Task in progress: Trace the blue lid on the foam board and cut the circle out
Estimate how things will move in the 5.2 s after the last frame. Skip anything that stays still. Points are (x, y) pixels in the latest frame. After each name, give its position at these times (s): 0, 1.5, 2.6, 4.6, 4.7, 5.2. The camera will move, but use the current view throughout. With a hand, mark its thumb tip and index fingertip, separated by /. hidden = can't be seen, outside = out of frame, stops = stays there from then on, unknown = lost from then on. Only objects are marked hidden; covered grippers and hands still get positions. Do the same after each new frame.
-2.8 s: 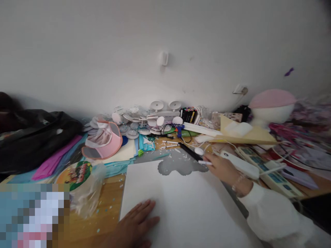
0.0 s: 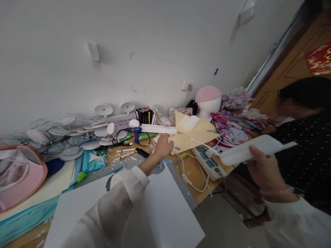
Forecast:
white marker pen: hidden (219, 149) (219, 143) (245, 136) (247, 135) (251, 116)
white power bank: hidden (193, 166) (191, 171) (207, 173) (207, 175) (198, 158)
white charging cable: hidden (213, 152) (210, 156) (216, 152) (217, 151) (214, 142)
left hand: (176, 139)/(174, 137) (185, 175)/(195, 159) (190, 175)/(191, 169) (215, 154)/(216, 145) (215, 153)/(217, 144) (209, 170)/(200, 152)

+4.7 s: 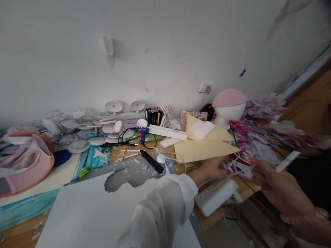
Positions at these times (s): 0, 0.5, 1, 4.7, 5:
white marker pen: (286, 163) (330, 152) hidden hidden outside
white power bank: (218, 197) (210, 179) hidden hidden hidden
white foam board: (103, 217) (103, 217) (103, 217) outside outside
white charging cable: (237, 173) (243, 175) hidden hidden hidden
left hand: (232, 173)/(235, 161) (226, 201)/(214, 172) unknown
right hand: (246, 158)/(261, 170) (245, 148)/(256, 165) unknown

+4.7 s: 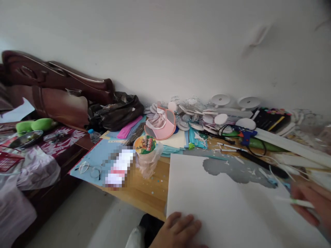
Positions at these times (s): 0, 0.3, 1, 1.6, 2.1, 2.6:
white marker pen: hidden (270, 234) (300, 235) (250, 139) hidden hidden
white foam board: (233, 210) (241, 220) (245, 217) stops
left hand: outside/(207, 243) outside outside/(218, 210) (233, 146)/(222, 144) (197, 143)/(194, 137) outside

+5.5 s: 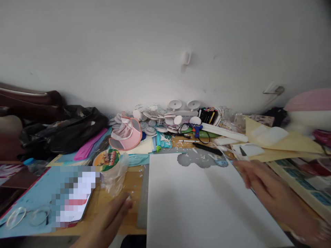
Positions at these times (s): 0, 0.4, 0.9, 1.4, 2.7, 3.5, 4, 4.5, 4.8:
white marker pen: (230, 159) (230, 200) (228, 190) (227, 190) (224, 200) (170, 189) (170, 188) (172, 180) (177, 186)
round blue lid: (143, 136) (143, 136) (143, 136) (141, 133) (158, 176) (154, 179) (154, 178) (161, 175) (163, 181)
drink cup with colorful top in a plastic bag: (109, 165) (109, 165) (109, 165) (109, 165) (109, 165) (75, 160) (58, 158) stops
left hand: (129, 201)/(129, 212) (177, 150)/(174, 146) (155, 140)/(154, 137) (155, 136)/(152, 133) (154, 182)/(154, 170) unknown
right hand: (248, 173)/(237, 163) (227, 206)/(219, 191) (225, 198)/(217, 185) (224, 200)/(217, 184) (218, 204)/(210, 191) (170, 192)/(160, 183) (170, 191)/(161, 182) (171, 187)/(165, 173) (174, 190)/(168, 177)

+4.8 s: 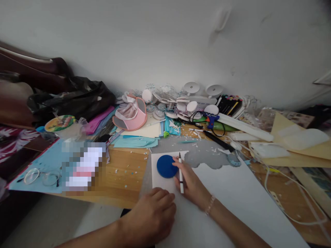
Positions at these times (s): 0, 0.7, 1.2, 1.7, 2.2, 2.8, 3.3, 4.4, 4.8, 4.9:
white marker pen: (181, 174) (195, 150) (198, 149) (192, 150) (180, 155) (180, 154) (200, 146) (186, 149) (181, 154) (181, 153)
round blue lid: (167, 167) (169, 162) (168, 161) (165, 156) (164, 154) (164, 154) (165, 155) (173, 149) (164, 153) (164, 153)
left hand: (170, 218)/(173, 214) (194, 199)/(184, 171) (193, 197)/(183, 170) (190, 187)/(179, 162) (189, 187)/(178, 162) (189, 187)/(178, 161) (189, 187)/(178, 163) (190, 187)/(187, 162) (188, 183)/(178, 162) (187, 184)/(178, 162)
right hand: (178, 177)/(173, 165) (185, 144)/(188, 146) (188, 139)/(190, 146) (183, 144)/(184, 148) (174, 154)/(169, 150) (174, 153)/(169, 150) (192, 141)/(192, 140) (180, 148)/(178, 146) (175, 154)/(169, 150) (175, 153)/(169, 150)

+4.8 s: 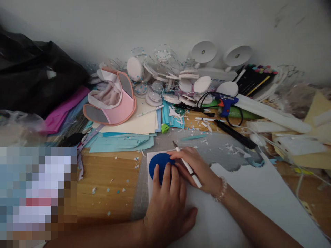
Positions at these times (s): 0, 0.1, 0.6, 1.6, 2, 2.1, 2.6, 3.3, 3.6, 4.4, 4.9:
white marker pen: (188, 166) (189, 165) (189, 165) (180, 158) (165, 158) (164, 159) (164, 160) (164, 142) (145, 150) (161, 136) (196, 162)
left hand: (199, 209)/(183, 173) (198, 209)/(183, 173) (198, 208)/(183, 171) (198, 212)/(183, 177) (197, 212)/(182, 178) (196, 212)/(182, 178) (197, 213)/(184, 181) (194, 212)/(183, 184) (190, 211)/(183, 183) (189, 210)/(183, 182) (178, 211)/(181, 188)
right hand: (179, 164)/(171, 160) (179, 162)/(171, 159) (179, 162)/(171, 158) (168, 157)/(162, 154) (155, 159)/(150, 156) (154, 161)/(150, 157) (153, 161)/(151, 158) (152, 134)/(154, 150) (132, 138)/(143, 157) (151, 130)/(158, 146) (182, 154)/(183, 162)

